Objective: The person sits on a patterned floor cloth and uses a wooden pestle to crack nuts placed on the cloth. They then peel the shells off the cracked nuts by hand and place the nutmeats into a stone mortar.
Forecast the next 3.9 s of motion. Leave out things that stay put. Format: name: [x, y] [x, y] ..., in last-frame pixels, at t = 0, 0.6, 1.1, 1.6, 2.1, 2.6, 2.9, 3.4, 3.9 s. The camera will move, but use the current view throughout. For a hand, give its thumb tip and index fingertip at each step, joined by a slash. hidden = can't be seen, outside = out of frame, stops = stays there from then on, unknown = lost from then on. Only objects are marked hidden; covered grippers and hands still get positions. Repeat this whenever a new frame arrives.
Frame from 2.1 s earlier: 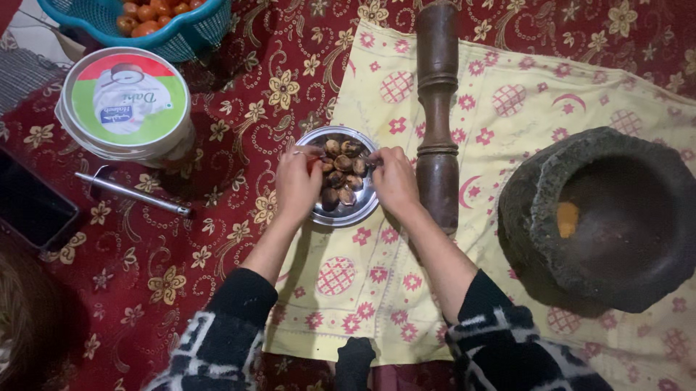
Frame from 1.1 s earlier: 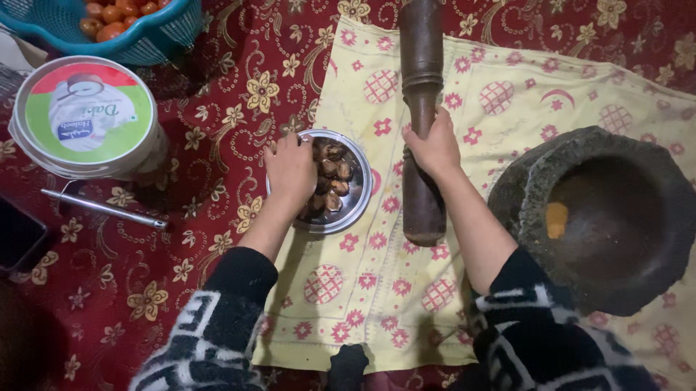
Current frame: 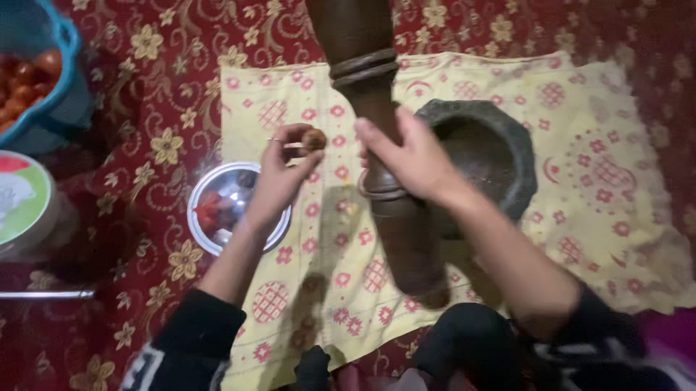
wooden pestle: [378, 128] [501, 191] [511, 181] [513, 185] [512, 183] [503, 189] [522, 178] stops
brown walnut: [313, 139] [417, 132] [424, 127] [428, 133] [430, 128] [427, 133] [431, 129] stops
left hand: [323, 156]/[309, 128] [421, 144]/[413, 122] [424, 141]/[417, 120] [433, 147]/[427, 121] [434, 142]/[424, 122] [432, 146]/[424, 118] [435, 144]/[428, 119] [433, 142]/[423, 119] [431, 144]/[423, 122]
right hand: [367, 128]/[385, 113] [483, 195]/[508, 176] [488, 186]/[516, 167] [497, 192]/[523, 175] [497, 193]/[523, 173] [487, 196]/[508, 190] [507, 186]/[530, 175] [511, 191]/[542, 170] [499, 193]/[530, 182]

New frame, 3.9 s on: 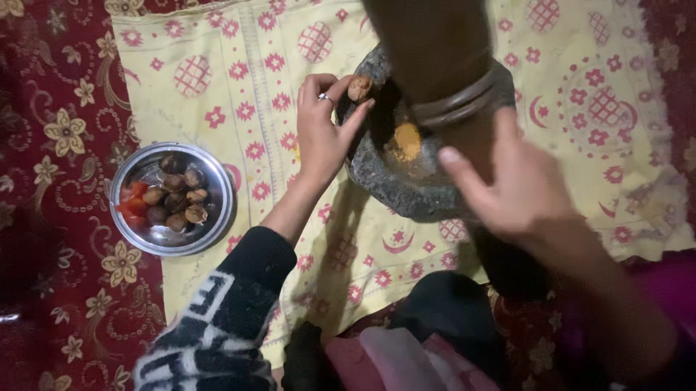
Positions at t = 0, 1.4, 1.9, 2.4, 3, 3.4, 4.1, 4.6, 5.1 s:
wooden pestle: [473, 147] [388, 168] [463, 156] [476, 153] [447, 164] [445, 167] [339, 190] [286, 194] [276, 200]
brown walnut: [359, 87] [286, 124] [367, 98] [366, 96] [358, 96] [319, 111] [242, 141] [224, 199] [239, 201]
left hand: [364, 109]/[350, 83] [300, 141]/[277, 107] [376, 115]/[362, 86] [375, 110]/[358, 79] [374, 110]/[357, 83] [371, 113]/[355, 85] [253, 156]/[231, 129] [235, 213]/[211, 190] [238, 204]/[243, 196]
right hand: [445, 165]/[483, 141] [369, 168]/[385, 147] [449, 166]/[483, 134] [456, 162]/[493, 137] [438, 169]/[469, 143] [431, 174]/[466, 142] [321, 195]/[336, 170] [276, 187]/[288, 154] [242, 214]/[234, 193]

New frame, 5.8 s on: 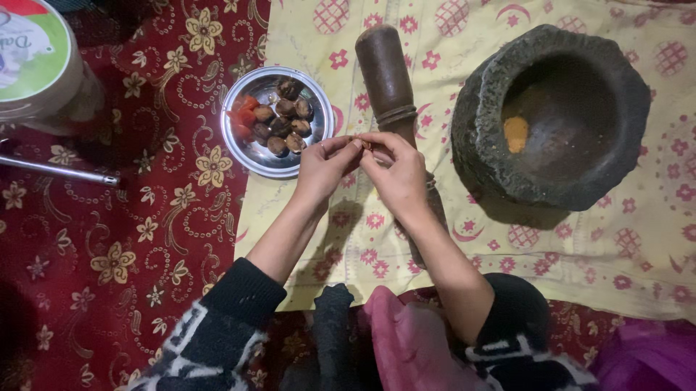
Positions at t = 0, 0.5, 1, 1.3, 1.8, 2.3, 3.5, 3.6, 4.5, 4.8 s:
brown walnut: [360, 144] [363, 144] [384, 140] [375, 140] [366, 136] [371, 136] [387, 130] [407, 131] [433, 150] [412, 141]
walnut shell half: hidden hidden [355, 160] [369, 177] [390, 206] stops
left hand: [356, 143]/[362, 141] [346, 144]/[357, 138] [346, 156]/[359, 146] [364, 152]/[359, 137] [364, 144]/[362, 139] [363, 147]/[362, 139] [375, 145]/[372, 122] [387, 145]/[386, 121] [398, 148]/[392, 139] [403, 150]/[398, 140]
right hand: [364, 151]/[364, 135] [382, 142]/[374, 129] [400, 133]/[390, 122] [391, 132]/[381, 122] [383, 128]/[374, 121] [398, 125]/[384, 120] [406, 134]/[401, 129] [434, 130]/[431, 122] [455, 130]/[432, 108] [436, 124]/[407, 105]

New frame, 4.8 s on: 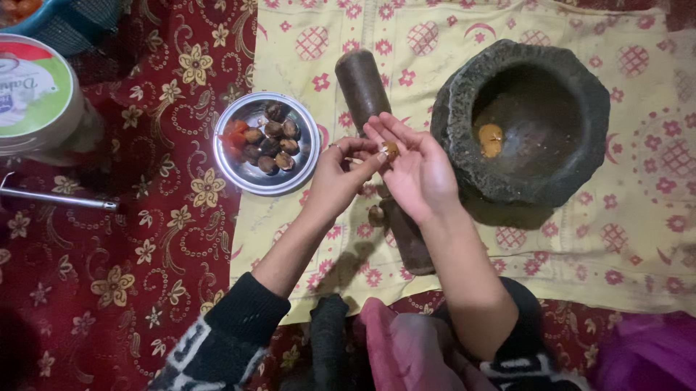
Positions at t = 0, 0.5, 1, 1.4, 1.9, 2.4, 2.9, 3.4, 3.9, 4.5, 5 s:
brown walnut: [388, 150] [369, 148] [370, 149] [374, 151] [358, 142] [363, 146] stops
left hand: [380, 158]/[376, 150] [366, 150]/[360, 146] [366, 150]/[367, 143] [365, 154]/[373, 146] [349, 148]/[358, 135] [352, 146]/[359, 138] [348, 144]/[356, 138] [352, 145]/[356, 140] [360, 153]/[363, 142] stops
right hand: [408, 132]/[381, 116] [385, 150]/[375, 130] [380, 149]/[374, 136] [391, 136]/[380, 135] [390, 149]/[384, 139] [371, 152]/[373, 138] [379, 146]/[373, 140] [375, 151]/[371, 140] [376, 145]/[374, 141] [380, 145]/[372, 137] [378, 145]/[369, 136]

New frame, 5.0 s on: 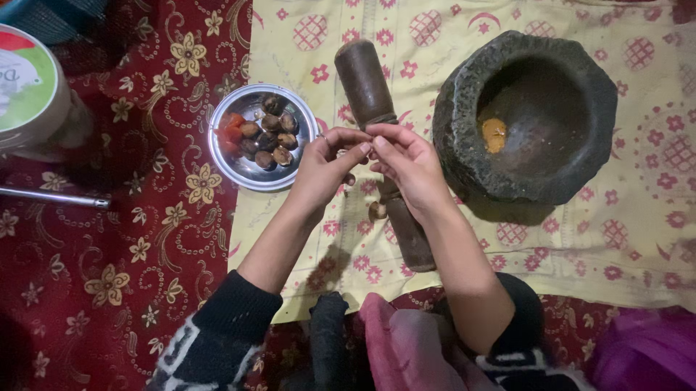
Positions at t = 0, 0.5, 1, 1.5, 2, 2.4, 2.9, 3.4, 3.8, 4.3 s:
brown walnut: [369, 143] [335, 149] [307, 154] [320, 156] [400, 167] [392, 174] [382, 182] [363, 170] [348, 161] hidden
left hand: [364, 146]/[367, 142] [326, 158]/[323, 151] [275, 112]/[316, 121] [288, 104]/[335, 115] [384, 99]/[423, 123] [394, 102]/[428, 121] [316, 161]/[323, 158] [334, 171]/[341, 168] [339, 158]/[345, 156] [339, 105]/[334, 100]
right hand: [381, 140]/[372, 130] [379, 117]/[370, 111] [335, 124]/[326, 108] [353, 109]/[343, 97] [427, 148]/[423, 136] [570, 118]/[568, 106] [403, 164]/[395, 157] [370, 188]/[362, 170] [355, 168]/[357, 145] [372, 150]/[388, 131]

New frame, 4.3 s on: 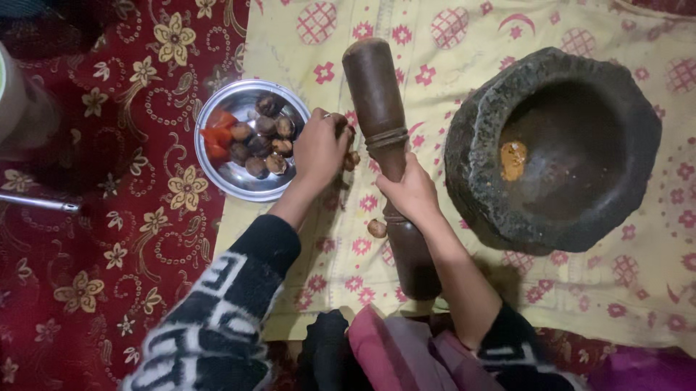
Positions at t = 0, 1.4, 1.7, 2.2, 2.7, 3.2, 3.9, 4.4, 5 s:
wooden pestle: [395, 172] [488, 72] [446, 98] [406, 120] [402, 132] stops
left hand: [348, 128]/[343, 121] [348, 183]/[343, 176] [343, 163]/[337, 153] [353, 144]/[345, 136] [356, 150]/[353, 142] [347, 157]/[355, 148] [354, 160]/[354, 158] [347, 157]/[353, 162] [357, 163]/[364, 166]
right hand: [380, 179]/[399, 157] [459, 62]/[475, 45] [418, 72]/[442, 56] [393, 120]/[424, 95] [366, 142]/[359, 132] [371, 155]/[363, 140] [361, 174]/[356, 151] [375, 172]/[369, 153] [369, 177]/[365, 165]

